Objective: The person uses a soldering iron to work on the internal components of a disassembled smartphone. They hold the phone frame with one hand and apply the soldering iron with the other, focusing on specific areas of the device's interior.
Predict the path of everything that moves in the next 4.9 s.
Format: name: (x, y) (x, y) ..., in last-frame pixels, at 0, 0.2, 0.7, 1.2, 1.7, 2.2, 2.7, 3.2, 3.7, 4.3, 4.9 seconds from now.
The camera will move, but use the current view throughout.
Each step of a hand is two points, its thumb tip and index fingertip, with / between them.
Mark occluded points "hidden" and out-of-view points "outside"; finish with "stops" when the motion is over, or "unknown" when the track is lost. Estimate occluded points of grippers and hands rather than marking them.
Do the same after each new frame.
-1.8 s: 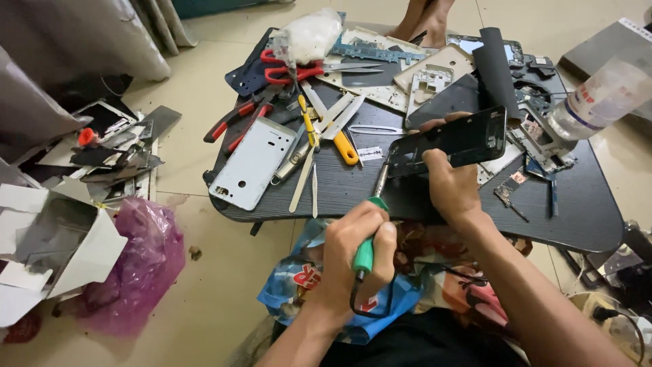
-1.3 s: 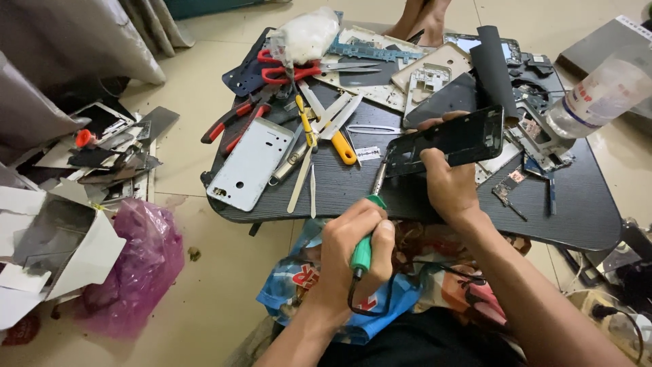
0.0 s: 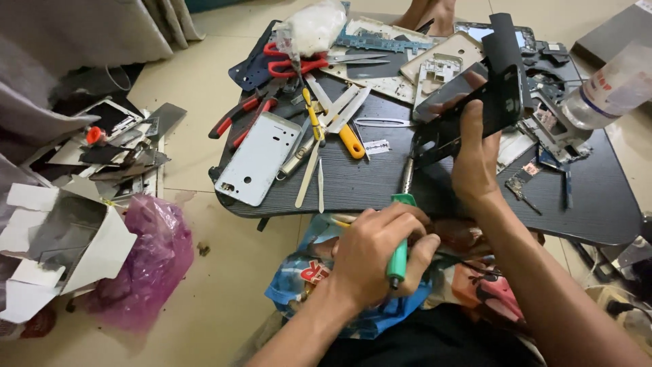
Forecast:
left hand: (430, 240)/(420, 245) (433, 243)/(428, 232) (421, 229)/(416, 218) (414, 229)/(414, 222) (407, 219)/(407, 221) (406, 225)/(408, 226) (403, 224)/(408, 221) (401, 224)/(406, 219) (403, 222)/(407, 216) (399, 220)/(405, 214) (401, 225)/(406, 221)
right hand: (476, 105)/(471, 74) (465, 105)/(482, 67) (464, 106)/(490, 68) (461, 108)/(475, 72) (461, 107)/(470, 73) (459, 107)/(468, 75) (459, 107)/(465, 76) (457, 107)/(460, 79) stops

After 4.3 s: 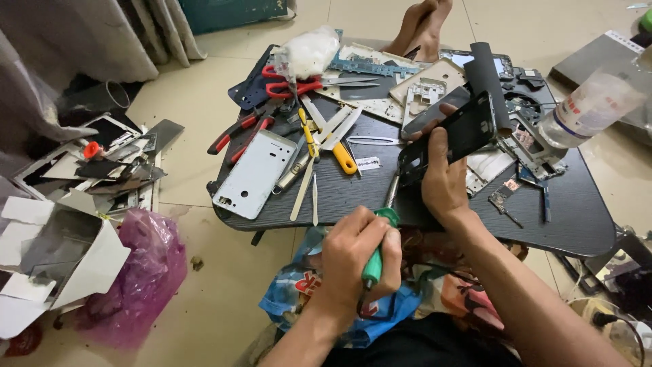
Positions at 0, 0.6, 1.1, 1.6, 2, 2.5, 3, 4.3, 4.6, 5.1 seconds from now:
green-handled soldering iron: (387, 216) (388, 218) (389, 218) (387, 216) (381, 218) (345, 188) (345, 192) (347, 204) stops
left hand: (389, 234)/(395, 228) (392, 238)/(396, 235) (392, 239)/(397, 237) (391, 234)/(394, 236) (383, 231)/(390, 235) (324, 165)/(340, 183) (328, 171)/(340, 187) (328, 184)/(341, 204) stops
right hand: (439, 131)/(442, 106) (438, 132)/(441, 107) (437, 133)/(442, 106) (434, 135)/(438, 109) (435, 134)/(440, 108) (480, 120)/(443, 107) (476, 119)/(427, 119) (462, 130)/(440, 97) (463, 129)/(418, 112) (463, 127)/(410, 124)

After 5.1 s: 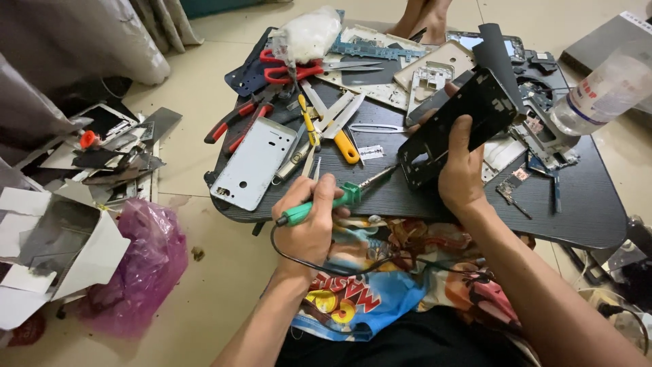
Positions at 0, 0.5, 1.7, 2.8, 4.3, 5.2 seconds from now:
green-handled soldering iron: (347, 196) (342, 184) (349, 194) (371, 200) (381, 195) (391, 202)
left hand: (329, 176)/(343, 197) (321, 163)/(336, 181) (333, 174)/(347, 196) (361, 188)/(365, 217) (385, 201)/(385, 211) (407, 206)/(403, 219)
right hand: (470, 112)/(414, 110) (463, 119)/(442, 87) (466, 120)/(444, 90) (463, 121)/(446, 101) (469, 118)/(454, 104) (483, 116)/(459, 104)

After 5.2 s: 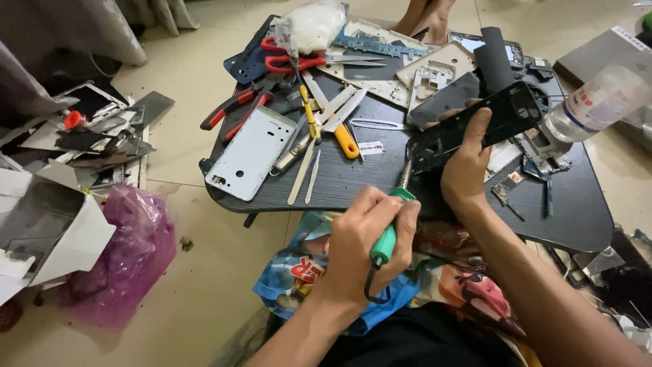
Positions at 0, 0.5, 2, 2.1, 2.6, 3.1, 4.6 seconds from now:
left hand: (419, 200)/(413, 214) (418, 193)/(412, 205) (404, 196)/(406, 200) (410, 205)/(410, 205) (427, 214)/(417, 217) (395, 189)/(396, 209) (426, 195)/(413, 209)

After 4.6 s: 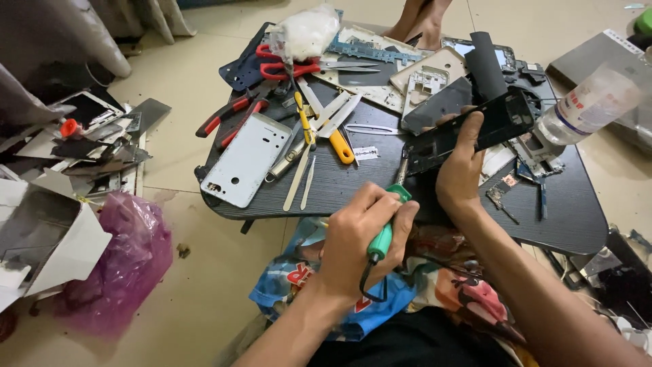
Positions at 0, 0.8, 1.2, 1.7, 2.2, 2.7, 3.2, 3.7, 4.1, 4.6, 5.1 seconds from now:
green-handled soldering iron: (397, 194) (394, 199) (396, 197) (391, 203) (393, 198) (389, 197) (390, 194) (387, 196) (381, 197) (380, 194) (394, 201)
left hand: (418, 200)/(406, 215) (412, 220)/(404, 220) (416, 207)/(402, 220) (410, 218)/(398, 228) (408, 204)/(402, 217) (400, 202)/(395, 216) (391, 199)/(395, 211) (387, 207)/(389, 205) (381, 208)/(383, 207) (379, 197)/(386, 208) (407, 221)/(404, 218)
right hand: (480, 119)/(460, 110) (479, 116)/(455, 109) (479, 120)/(460, 111) (472, 119)/(453, 108) (461, 116)/(437, 109) (476, 119)/(458, 110) (481, 115)/(462, 106) (482, 117)/(444, 124) (473, 116)/(459, 106) (477, 122)/(457, 115) (460, 121)/(434, 127)

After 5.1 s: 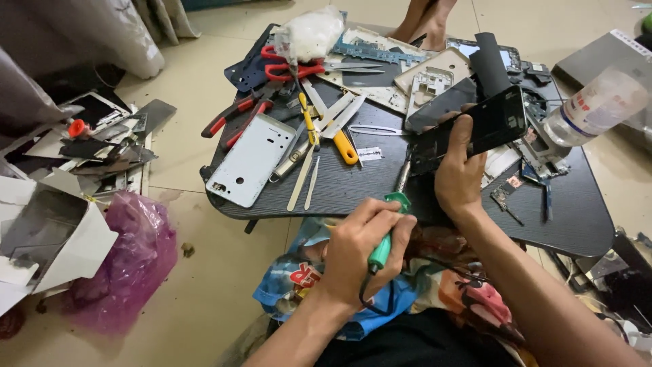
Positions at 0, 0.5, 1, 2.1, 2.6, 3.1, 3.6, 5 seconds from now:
green-handled soldering iron: (397, 202) (399, 202) (400, 205) (405, 204) (400, 195) (387, 201) (382, 202) (393, 207)
left hand: (411, 222)/(407, 219) (412, 223)/(408, 219) (414, 230)/(411, 227) (424, 227)/(412, 234) (417, 219)/(411, 219) (360, 225)/(395, 203) (381, 221)/(370, 200) (393, 221)/(380, 233)
right hand: (464, 122)/(438, 128) (466, 123)/(440, 126) (468, 120)/(442, 122) (474, 115)/(445, 113) (475, 121)/(457, 109) (483, 124)/(463, 116) (475, 121)/(445, 124) (463, 120)/(431, 125)

